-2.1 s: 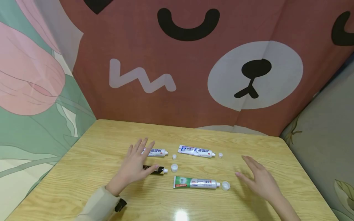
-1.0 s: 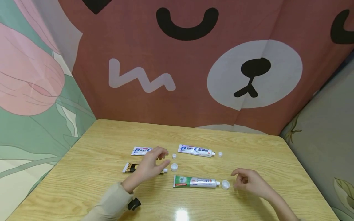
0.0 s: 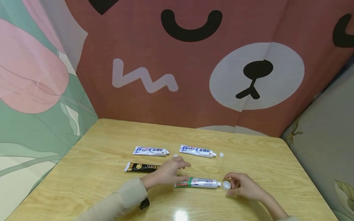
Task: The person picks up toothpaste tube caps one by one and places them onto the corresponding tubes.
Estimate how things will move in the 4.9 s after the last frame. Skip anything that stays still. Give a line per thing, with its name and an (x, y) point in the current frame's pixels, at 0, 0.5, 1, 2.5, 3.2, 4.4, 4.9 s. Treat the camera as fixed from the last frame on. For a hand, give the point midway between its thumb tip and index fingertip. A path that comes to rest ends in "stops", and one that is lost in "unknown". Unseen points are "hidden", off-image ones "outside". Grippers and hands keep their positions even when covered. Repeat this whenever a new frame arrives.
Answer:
left hand: (191, 173) (198, 179) (200, 181) (196, 184) (199, 180) stops
right hand: (227, 187) (225, 189) (226, 190) (228, 186) (227, 183) (221, 181) (221, 179)

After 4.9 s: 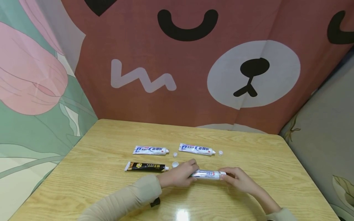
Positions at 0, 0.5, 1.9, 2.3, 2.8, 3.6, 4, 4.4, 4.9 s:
right hand: (220, 176) (221, 176) (228, 176) (229, 175) (228, 176) (229, 177) (229, 175) (228, 173) (230, 176)

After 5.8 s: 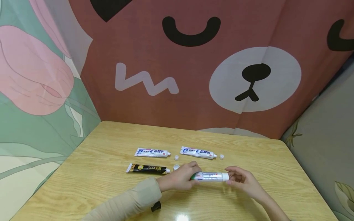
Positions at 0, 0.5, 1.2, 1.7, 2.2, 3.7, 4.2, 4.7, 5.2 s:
left hand: (203, 179) (204, 180) (204, 180) (202, 182) (202, 185) (190, 176) (182, 176) (172, 175) (164, 173)
right hand: (228, 176) (228, 177) (227, 176) (225, 178) (224, 180) (218, 182) (212, 181) (204, 180) (195, 178)

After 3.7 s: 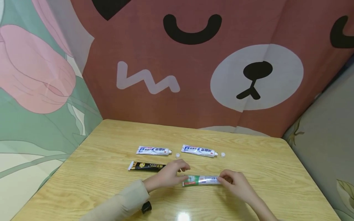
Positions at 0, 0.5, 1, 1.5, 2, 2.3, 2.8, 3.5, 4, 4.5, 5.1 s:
left hand: (191, 174) (183, 174) (173, 173) (165, 171) (157, 164) (157, 163) (155, 168) (154, 170) (154, 167) (156, 165) (157, 166)
right hand: (219, 180) (213, 179) (205, 178) (196, 176) (187, 170) (182, 168) (178, 167) (177, 168) (178, 166) (178, 165) (174, 165)

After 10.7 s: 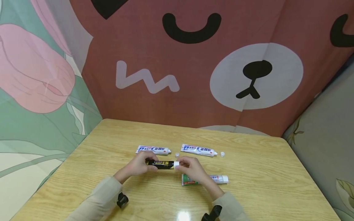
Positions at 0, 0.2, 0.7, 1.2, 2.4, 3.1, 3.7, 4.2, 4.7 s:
left hand: (160, 167) (160, 167) (160, 167) (160, 168) (158, 151) (161, 146) (162, 151) stops
right hand: (177, 166) (176, 167) (177, 165) (178, 166) (182, 151) (179, 152) (177, 155) (177, 153) (178, 151)

